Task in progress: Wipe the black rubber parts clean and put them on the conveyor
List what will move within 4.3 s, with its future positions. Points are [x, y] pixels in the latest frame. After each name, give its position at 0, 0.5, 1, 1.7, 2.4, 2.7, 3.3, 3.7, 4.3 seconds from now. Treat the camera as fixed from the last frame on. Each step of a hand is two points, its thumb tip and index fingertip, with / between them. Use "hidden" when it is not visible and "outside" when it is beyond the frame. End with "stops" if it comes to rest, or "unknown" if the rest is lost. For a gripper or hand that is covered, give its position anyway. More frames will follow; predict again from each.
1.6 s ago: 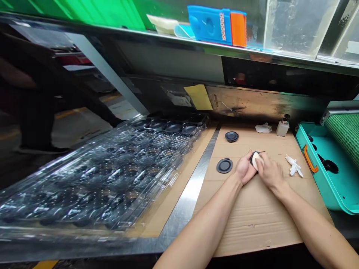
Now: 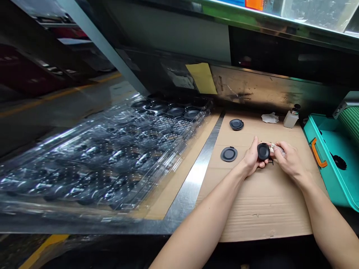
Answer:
black round rubber cap: [263, 152] [266, 158] [267, 159] [269, 160] [268, 165] [268, 165] [267, 161] [258, 152] [258, 146]
cream half-round sponge: hidden hidden hidden hidden hidden hidden hidden [277, 155] [278, 147]
small white wiping cloth: [273, 149] [271, 151] [272, 150] [272, 148] hidden hidden [274, 154] [286, 150] hidden
left hand: [258, 135]/[270, 145] [264, 146]/[270, 159] [266, 147]/[271, 162] [266, 147]/[272, 164] [268, 151]/[272, 166] [269, 152]/[273, 166] [266, 149]/[273, 159] [257, 145]/[267, 148] [254, 141]/[263, 136]
right hand: [275, 147]/[273, 148] [270, 152]/[269, 154] [271, 154]/[272, 159] [271, 153]/[271, 158] [272, 155]/[272, 161] [272, 156]/[272, 161] [274, 155]/[272, 158] [281, 146]/[278, 147] [273, 154]/[273, 145]

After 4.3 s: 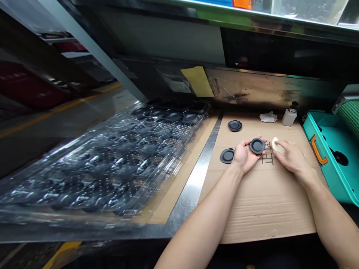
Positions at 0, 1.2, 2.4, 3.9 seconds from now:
black round rubber cap: [257, 146] [258, 150] [266, 147] [236, 127]
cream half-round sponge: [278, 146] [265, 152] [274, 143] [271, 146]
left hand: [253, 141]/[262, 136] [256, 142]/[264, 143] [278, 154]/[262, 129] [238, 124]/[235, 122]
right hand: [273, 153]/[272, 145] [271, 161]/[263, 159] [275, 152]/[271, 147] [271, 152]/[270, 149]

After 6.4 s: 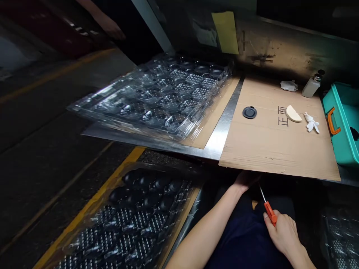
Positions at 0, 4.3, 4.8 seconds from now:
left hand: [253, 167]/[256, 166] [227, 79]/[222, 70] outside
right hand: [267, 213]/[271, 223] [272, 184]/[270, 175] [281, 114]/[282, 112]

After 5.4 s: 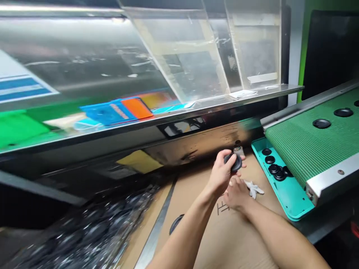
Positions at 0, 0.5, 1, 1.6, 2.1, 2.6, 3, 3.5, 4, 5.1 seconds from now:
black round rubber cap: [233, 162] [207, 197] [201, 201] [200, 199] [205, 200] [206, 200] [201, 202] [200, 200] [197, 197] [212, 211]
cream half-round sponge: hidden [214, 184] [195, 204] [200, 195] [196, 202] [202, 191] [209, 188] [208, 189] [199, 203] [199, 203]
small white wiping cloth: [254, 189] [254, 189] [254, 189] [254, 189] [254, 189] [254, 189] [254, 189] [254, 189] [254, 190] [221, 200]
left hand: [238, 153]/[235, 151] [203, 194]/[209, 185] [200, 191]/[208, 185] [194, 190]/[204, 183] [200, 190]/[208, 184] [203, 191]/[210, 188] [198, 193]/[207, 186] [197, 194]/[202, 188] [188, 192]/[205, 185] [210, 191]/[220, 207]
right hand: [226, 193]/[226, 186] [217, 190]/[217, 181] [206, 204]/[203, 199] [209, 198]/[214, 179] [208, 198]/[211, 186] [214, 193]/[217, 184] [222, 182]/[229, 173] [223, 181]/[230, 173] [242, 181]/[246, 180] [219, 200]/[221, 203]

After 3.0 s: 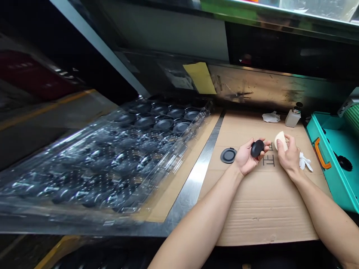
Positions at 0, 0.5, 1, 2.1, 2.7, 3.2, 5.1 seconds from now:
black round rubber cap: [257, 149] [258, 147] [254, 142] [269, 162] [269, 162] [260, 154] hidden
cream half-round sponge: [280, 140] [277, 141] [271, 150] [271, 150] [271, 150] [271, 150] [274, 153]
small white wiping cloth: [305, 162] [305, 162] [304, 164] [275, 157] [274, 158] [289, 161] [300, 159]
left hand: [253, 138]/[265, 137] [253, 139]/[262, 137] [246, 133]/[262, 135] [268, 143]/[276, 162] [268, 143]/[275, 161] [257, 144]/[274, 152] unknown
right hand: [279, 141]/[283, 136] [278, 140]/[283, 136] [291, 150]/[294, 151] [271, 155]/[271, 158] [272, 156]/[271, 159] [285, 144]/[284, 148] [266, 155]/[267, 149]

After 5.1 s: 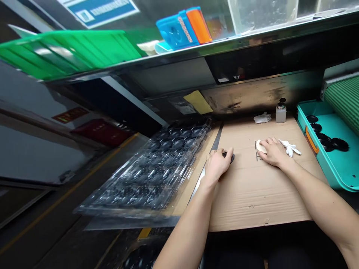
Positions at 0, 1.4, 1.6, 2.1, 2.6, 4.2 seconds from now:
black round rubber cap: hidden outside [256, 132] [239, 140] [248, 143] hidden
small white wiping cloth: [291, 148] [291, 148] [291, 148] [291, 148] [281, 138] [263, 145]
right hand: [260, 151]/[261, 145] [260, 151]/[262, 144] [261, 151]/[262, 147] [260, 151]/[261, 145] [281, 138]/[283, 140] [262, 144]/[262, 145]

